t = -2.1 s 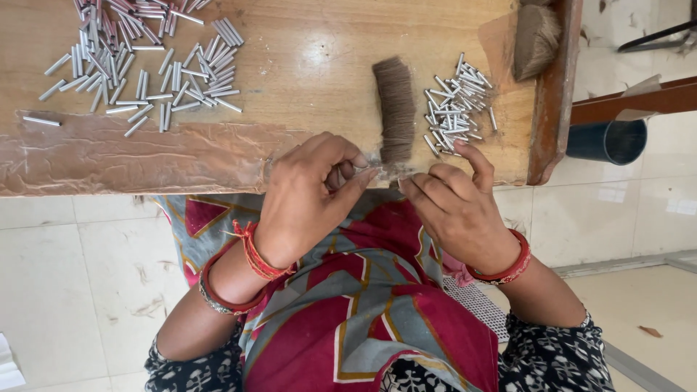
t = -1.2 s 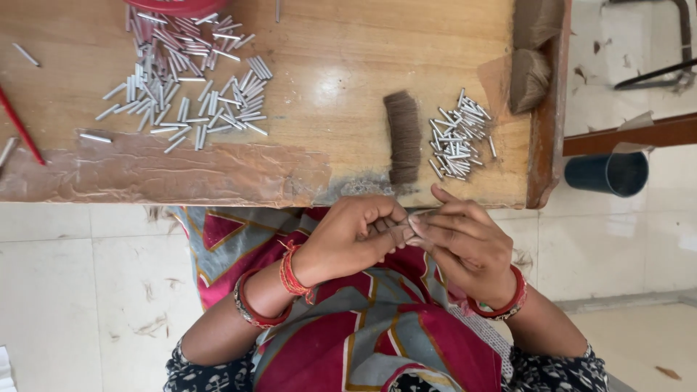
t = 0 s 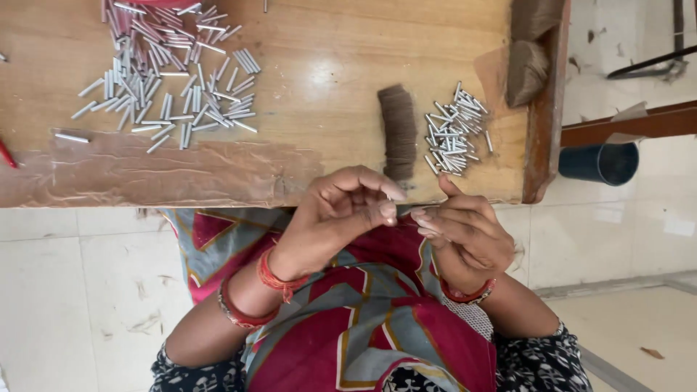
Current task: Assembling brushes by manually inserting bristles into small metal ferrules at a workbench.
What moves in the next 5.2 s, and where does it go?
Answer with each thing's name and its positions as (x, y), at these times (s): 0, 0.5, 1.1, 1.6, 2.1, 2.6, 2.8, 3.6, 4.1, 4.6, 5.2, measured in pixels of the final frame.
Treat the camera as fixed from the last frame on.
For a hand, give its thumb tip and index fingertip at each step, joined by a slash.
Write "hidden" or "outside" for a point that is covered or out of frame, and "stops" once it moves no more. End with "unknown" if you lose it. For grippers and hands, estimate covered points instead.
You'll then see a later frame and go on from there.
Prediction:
small silver ferrule: (390, 200) (411, 229) (408, 222) (412, 223) (412, 230) hidden hidden hidden hidden hidden hidden
small tuft of brown bristles: (407, 216) (417, 234) (412, 225) hidden hidden hidden hidden hidden hidden hidden hidden
small tuft of brown bristles: hidden hidden hidden hidden hidden hidden hidden (411, 183) (411, 195) (400, 188) (406, 218)
left hand: (388, 210)/(394, 196) (401, 222)/(397, 217) (394, 217)/(389, 211) (397, 222)/(392, 212) (397, 228)/(391, 221) (399, 177)/(402, 166) (399, 176)/(403, 165) (400, 181)/(404, 166) (404, 176)/(404, 161) (383, 185)/(374, 173) (391, 223)/(395, 217)
right hand: (429, 224)/(425, 216) (421, 238)/(423, 225) (418, 228)/(413, 211) (421, 233)/(419, 211) (424, 238)/(417, 219) (467, 173)/(462, 160) (443, 207)/(419, 198) (423, 202)/(417, 198) (424, 210)/(411, 200) (422, 214)/(408, 198) (414, 229)/(413, 220)

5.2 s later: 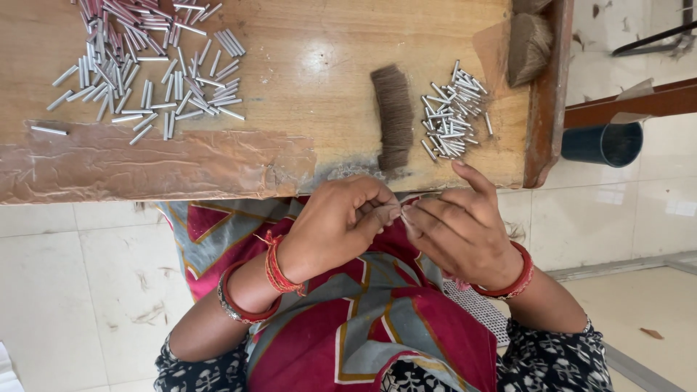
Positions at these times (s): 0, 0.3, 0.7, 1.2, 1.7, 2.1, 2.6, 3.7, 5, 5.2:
small silver ferrule: hidden hidden hidden hidden (406, 218) (409, 221) (400, 205) (409, 197) hidden hidden
small tuft of brown bristles: (401, 209) (400, 208) (402, 208) (405, 203) (413, 221) (413, 226) (404, 208) hidden hidden hidden
left hand: (386, 214)/(389, 208) (395, 220)/(398, 219) (345, 166)/(346, 159) (254, 79)/(253, 66) (393, 206)/(391, 200) (394, 213)/(391, 208) (385, 199)/(380, 191) (391, 198)/(394, 187) (397, 171)/(397, 155) (401, 172)/(400, 153)
right hand: (410, 220)/(408, 211) (415, 224)/(407, 204) (424, 212)/(419, 200) (429, 207)/(420, 195) (419, 230)/(422, 218) (413, 226)/(416, 217) (414, 213)/(410, 199) (427, 208)/(422, 191) (418, 192)/(413, 188) (419, 196)/(408, 190)

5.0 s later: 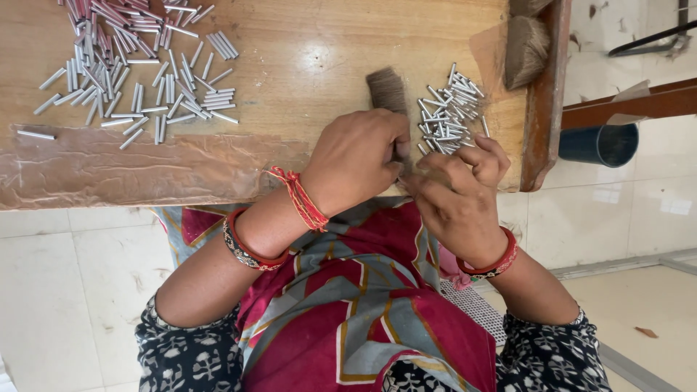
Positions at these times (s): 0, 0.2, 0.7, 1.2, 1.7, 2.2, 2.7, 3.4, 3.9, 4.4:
small silver ferrule: (224, 118) (224, 118) (224, 118) (224, 118) (224, 118) hidden hidden (401, 221) (397, 211) (397, 211)
small tuft of brown bristles: hidden (405, 182) (393, 183) (394, 203) (394, 205) (397, 202) (399, 199) (407, 226) (402, 214) hidden
left hand: (394, 166)/(394, 149) (398, 166)/(397, 147) (389, 162)/(379, 151) (379, 212)/(380, 200) (390, 219)/(390, 215) (260, 136)/(259, 135) (367, 203)/(379, 190) (390, 215)/(388, 208) (381, 203)/(376, 194) (382, 210)/(378, 196)
right hand: (416, 187)/(411, 183) (417, 191)/(406, 185) (413, 197)/(401, 183) (405, 211)/(400, 203) (413, 222)/(400, 205) (418, 207)/(412, 196) (418, 213)/(411, 206) (409, 228)/(412, 219) (409, 217)/(403, 201) (414, 223)/(406, 203)

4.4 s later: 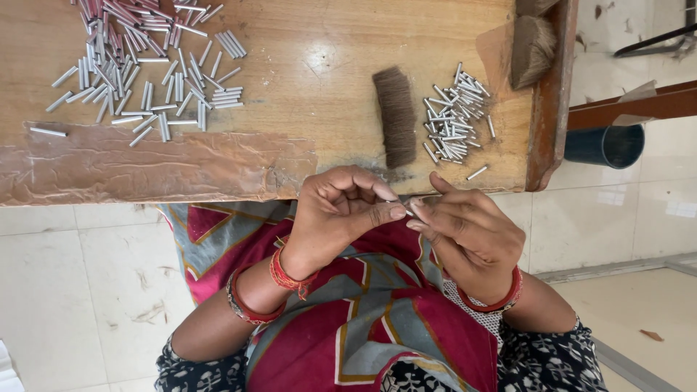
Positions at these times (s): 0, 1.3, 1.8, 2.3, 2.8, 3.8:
left hand: (392, 210)/(388, 196) (391, 213)/(390, 211) (378, 178)/(378, 144) (395, 183)/(383, 123) (399, 148)/(411, 92) (399, 165)/(416, 89)
right hand: (424, 223)/(417, 204) (422, 224)/(413, 208) (461, 163)/(456, 140) (454, 145)/(442, 118) (450, 177)/(418, 161) (417, 187)/(415, 181)

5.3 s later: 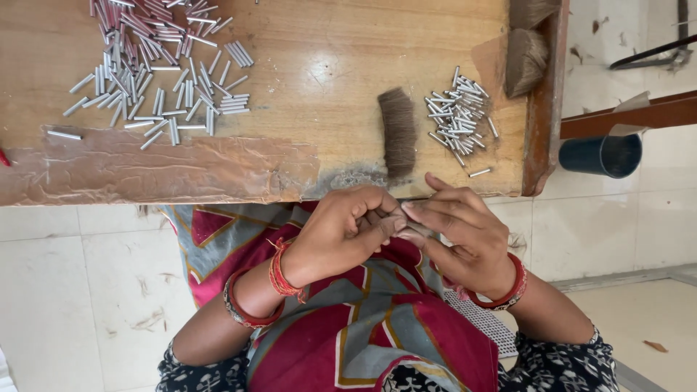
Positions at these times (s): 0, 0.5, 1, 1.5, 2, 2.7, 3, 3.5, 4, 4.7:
small silver ferrule: (236, 110) (236, 110) (322, 169) (408, 228) (412, 235) (405, 220) (407, 224) (409, 228) (407, 223) hidden
small tuft of brown bristles: (403, 219) (397, 210) (399, 210) (416, 234) (416, 239) (409, 223) hidden hidden hidden hidden
left hand: (399, 223)/(394, 226) (378, 213)/(376, 202) (227, 112)/(230, 104) (395, 221)/(394, 210) (399, 227)/(395, 220) (390, 215)/(387, 206) (391, 221)/(386, 209) (394, 223)/(389, 217) (397, 223)/(393, 217) (392, 176)/(406, 135)
right hand: (409, 234)/(409, 207) (428, 223)/(414, 212) (420, 216)/(411, 206) (429, 238)/(426, 227) (420, 242)/(422, 228) (425, 230)/(410, 209) (409, 241)/(414, 206) (421, 236)/(412, 218) (417, 231)/(412, 217) (433, 203)/(407, 193)

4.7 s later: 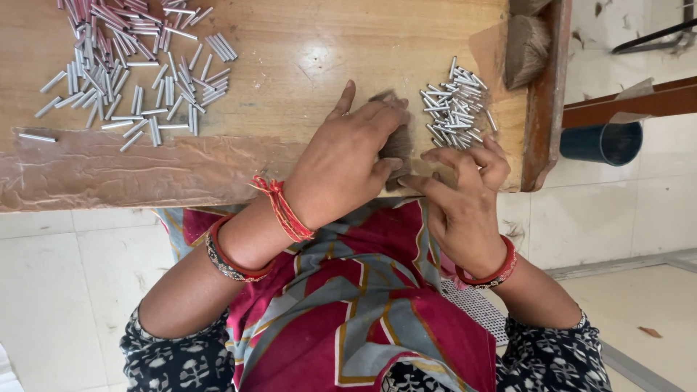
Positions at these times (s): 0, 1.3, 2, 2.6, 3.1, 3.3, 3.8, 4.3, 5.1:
small silver ferrule: hidden hidden hidden hidden hidden (384, 199) (403, 224) (398, 212) (399, 223)
small tuft of brown bristles: hidden (391, 187) (402, 214) (396, 206) (392, 203) (400, 210) (409, 228) (402, 215) hidden
left hand: (389, 164)/(402, 121) (367, 168)/(362, 129) (387, 219)/(391, 214) (346, 176)/(344, 168) (275, 129)/(272, 112) (380, 209)/(387, 196) (390, 216)/(389, 210) (383, 204)/(375, 191) (385, 219)/(379, 211)
right hand: (431, 192)/(405, 182) (413, 204)/(401, 189) (404, 228)/(408, 205) (423, 216)/(414, 206) (413, 212)/(407, 201) (414, 222)/(413, 213) (413, 230)/(415, 219) (410, 217)/(405, 202) (413, 233)/(402, 213)

